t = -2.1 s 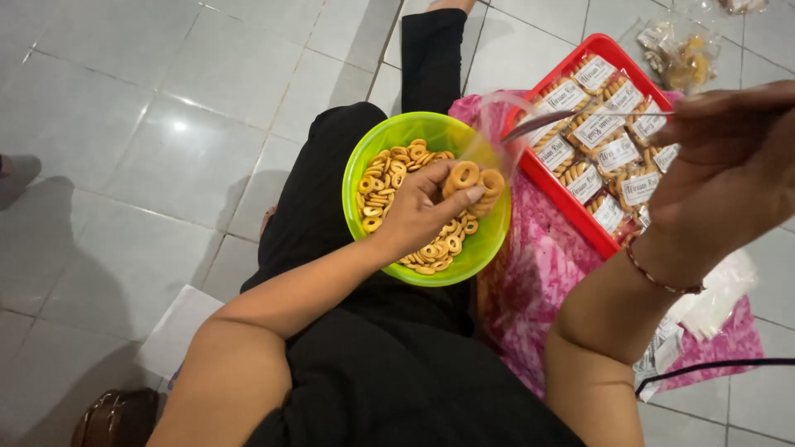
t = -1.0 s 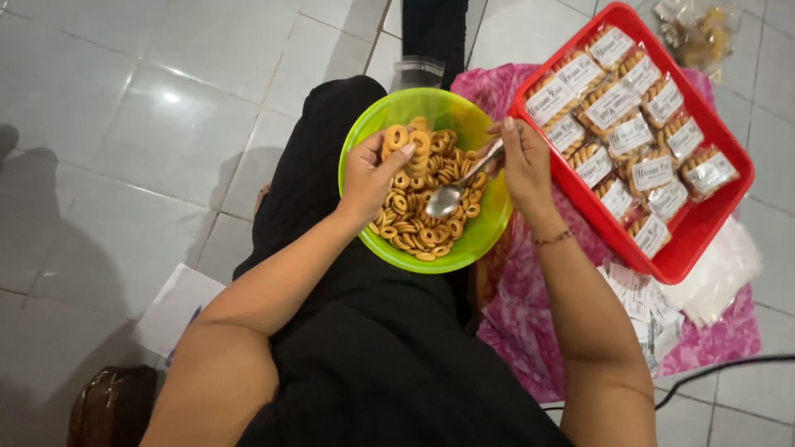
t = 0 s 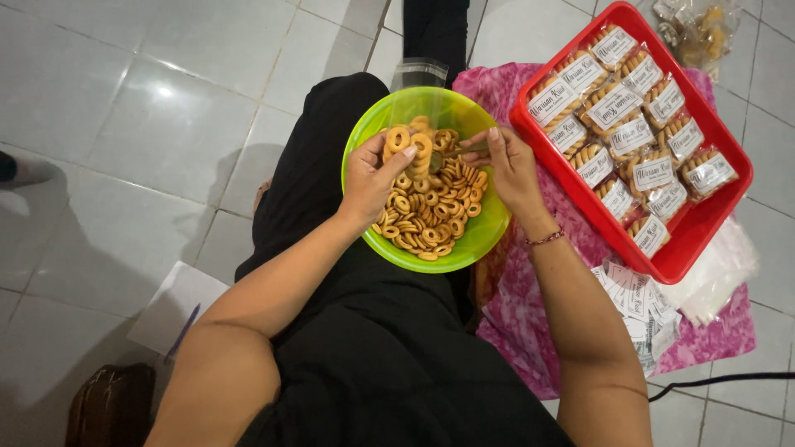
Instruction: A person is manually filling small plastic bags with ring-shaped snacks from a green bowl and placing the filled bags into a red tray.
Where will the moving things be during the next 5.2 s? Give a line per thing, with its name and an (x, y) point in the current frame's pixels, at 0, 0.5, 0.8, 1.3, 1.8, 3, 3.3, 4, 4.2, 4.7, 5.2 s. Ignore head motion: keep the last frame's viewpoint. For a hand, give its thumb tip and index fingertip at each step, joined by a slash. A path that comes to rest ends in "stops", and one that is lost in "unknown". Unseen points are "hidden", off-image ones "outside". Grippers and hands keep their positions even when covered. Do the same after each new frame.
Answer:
clear bag of ring snacks: (409, 147) (410, 149) (410, 148) (410, 148) (410, 149) (408, 149) (408, 149) (408, 149) (409, 148) (408, 148) (393, 142)
metal spoon: (462, 153) (458, 162) (458, 163) (456, 166) (456, 170) (459, 181) (459, 181) (456, 181) (457, 181) (459, 177) (477, 175)
single ring-shaped snack: hidden hidden hidden hidden (412, 190) (423, 214) (421, 213) (420, 212) (420, 213) (418, 205) (429, 207)
left hand: (415, 151)/(411, 134) (415, 153)/(411, 135) (414, 153)/(410, 135) (415, 154)/(411, 136) (415, 154)/(412, 137) (412, 153)/(409, 136) (412, 153)/(408, 138) (414, 154)/(409, 137) (413, 155)/(409, 137) (410, 154)/(407, 138) (397, 146)/(395, 133)
right hand: (497, 129)/(474, 138) (491, 132)/(471, 144) (491, 133)/(472, 145) (495, 131)/(476, 145) (498, 130)/(479, 146) (497, 129)/(478, 145) (497, 130)/(477, 145) (498, 129)/(477, 146) (497, 129)/(477, 146) (503, 128)/(483, 142) (540, 118)/(511, 130)

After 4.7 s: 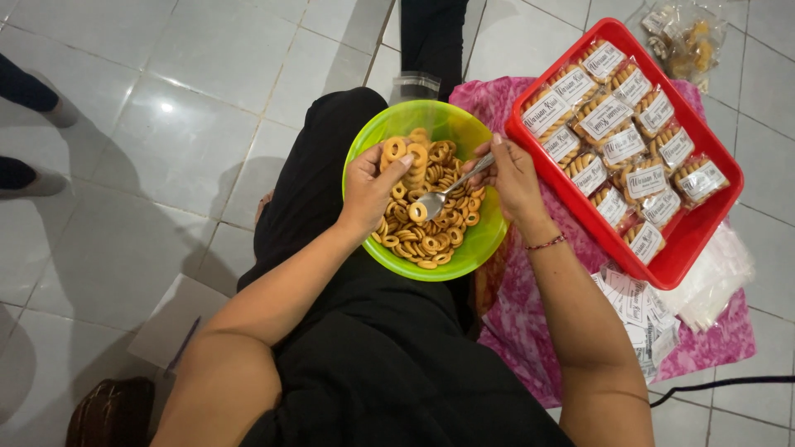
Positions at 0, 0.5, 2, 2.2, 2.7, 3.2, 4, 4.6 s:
clear bag of ring snacks: (406, 155) (392, 150) (434, 182) (439, 188) (442, 192) (411, 161) (415, 173) (419, 175)
metal spoon: (457, 184) (475, 182) (569, 132) (562, 138) (525, 163) (503, 173) (443, 232) (443, 232)
single ring-shaped snack: (417, 211) (428, 212) (495, 130) (486, 145) (452, 194) hidden hidden hidden
left hand: (409, 160)/(405, 146) (396, 154)/(394, 141) (431, 197)/(436, 183) (436, 205)/(438, 197) (437, 208)/(442, 192) (407, 158)/(410, 146) (412, 167)/(412, 166) (417, 171)/(417, 162)
right hand: (499, 136)/(480, 149) (535, 125)/(507, 138) (679, 115)/(645, 109) (659, 118)/(629, 111) (599, 161)/(582, 146) (537, 162)/(525, 162) (670, 233)/(681, 214) (611, 321)/(639, 322)

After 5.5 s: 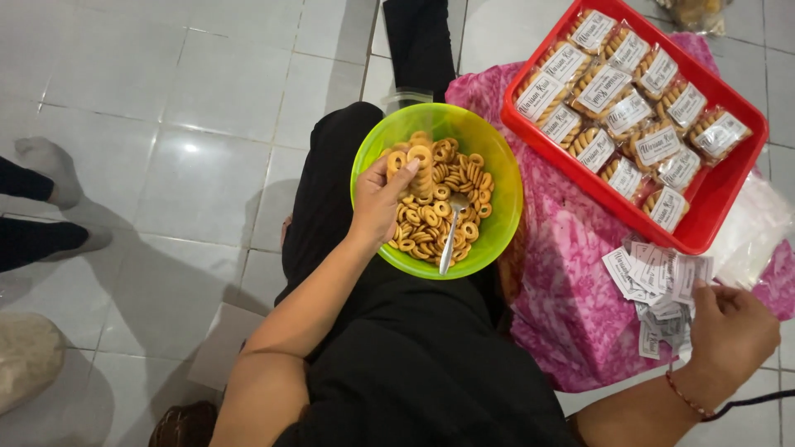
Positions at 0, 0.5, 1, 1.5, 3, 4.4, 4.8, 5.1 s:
clear bag of ring snacks: (410, 166) (415, 163) (416, 164) (421, 165) (431, 172) (428, 179) stops
white printed paper label: (691, 277) (654, 242) (597, 188) (496, 92) (453, 124) (437, 160) (441, 171) (439, 176)
left hand: (411, 168)/(414, 153) (423, 164)/(421, 154) (418, 168)/(422, 162) (422, 173)/(425, 151) (437, 187)/(440, 169) (436, 192)/(439, 176) (437, 198)/(438, 169) (429, 198)/(437, 169)

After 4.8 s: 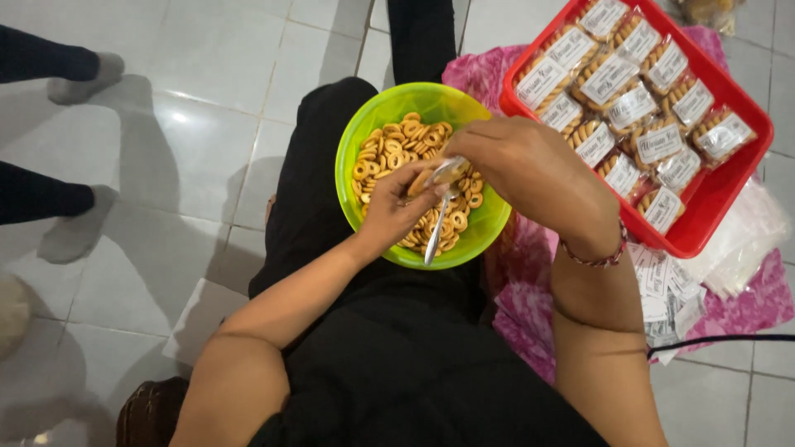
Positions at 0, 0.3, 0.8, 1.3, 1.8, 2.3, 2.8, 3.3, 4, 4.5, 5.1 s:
white printed paper label: (448, 169) (446, 174) (451, 162) (440, 176) (439, 184) (436, 185) (436, 186) (431, 185) (431, 177) stops
left hand: (440, 195)/(444, 166) (433, 195)/(443, 166) (433, 196)/(436, 167) (427, 191)/(440, 168) (425, 191)/(443, 169) (424, 190)/(441, 170) (419, 191)/(437, 170) (415, 189)/(434, 170) (438, 193)/(437, 160) stops
right hand: (474, 163)/(454, 153) (467, 168)/(460, 159) (474, 150)/(458, 138) (455, 173)/(440, 158) (461, 168)/(436, 170) (457, 163)/(435, 157) (455, 169)/(436, 167) (440, 178)/(441, 175) (442, 167)/(436, 163) (447, 171)/(436, 171) (439, 178)/(440, 167)

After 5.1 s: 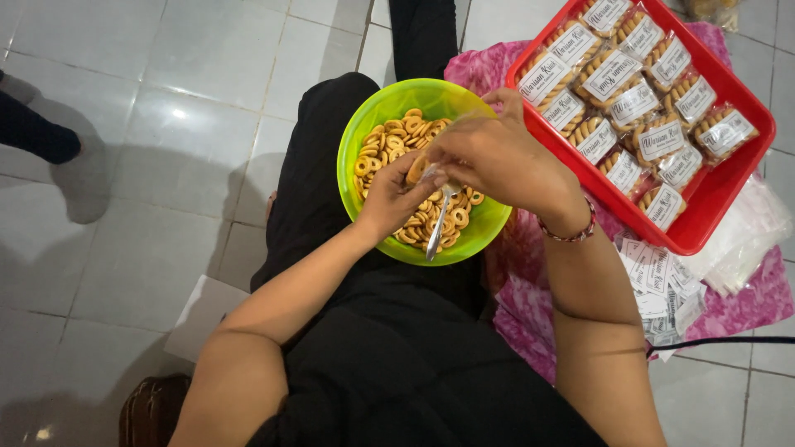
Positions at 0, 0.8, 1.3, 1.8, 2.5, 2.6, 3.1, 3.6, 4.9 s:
clear bag of ring snacks: (426, 169) (431, 161) (453, 172) (451, 170) (453, 164) (454, 161) (454, 154) (451, 156) (453, 169)
white printed paper label: (434, 171) (435, 163) (457, 172) (449, 181) (451, 169) (452, 169) hidden hidden (453, 169)
left hand: (445, 184)/(443, 161) (444, 174)/(436, 160) (454, 190)/(453, 175) (446, 167)/(443, 165) (442, 161)/(437, 156) (442, 160)/(437, 155) (435, 156)/(430, 165) (434, 158)/(430, 169) (443, 173)/(440, 142)
right hand: (445, 173)/(446, 162) (459, 139)/(477, 90) (456, 169)/(457, 157) (455, 174)/(456, 157) (464, 160)/(463, 158) (465, 161)/(465, 159) (468, 161)/(469, 163) (466, 161)/(467, 165) (457, 183)/(459, 154)

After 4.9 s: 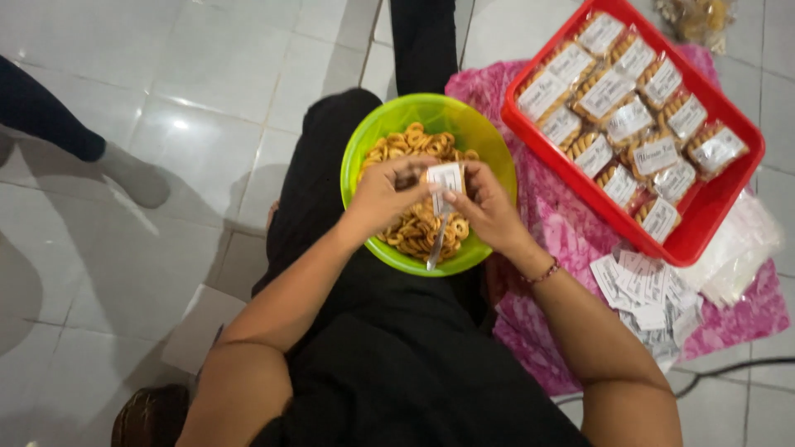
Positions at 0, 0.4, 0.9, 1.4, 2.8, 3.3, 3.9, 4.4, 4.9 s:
clear bag of ring snacks: (445, 186) (442, 150) (567, 138) (557, 155) (557, 124) stops
white printed paper label: (445, 186) (444, 149) (571, 140) (561, 157) (560, 125) stops
empty clear plastic bag: hidden hidden hidden hidden hidden (773, 264) (457, 157) (431, 211) (424, 222)
left hand: (436, 190)/(434, 160) (433, 158)/(430, 135) (560, 130)/(579, 85) (551, 136)/(551, 132) (683, 306)/(670, 304) (724, 285)/(728, 283) (416, 173)/(418, 147) (405, 229)/(408, 208) (425, 205)/(430, 196)
right hand: (449, 199)/(452, 172) (439, 210)/(456, 177) (410, 228)/(415, 204) (421, 241)/(417, 227) (479, 283)/(472, 260) (462, 197)/(446, 183) (489, 151)/(451, 146) (457, 173)/(457, 165) (429, 194)/(437, 179)

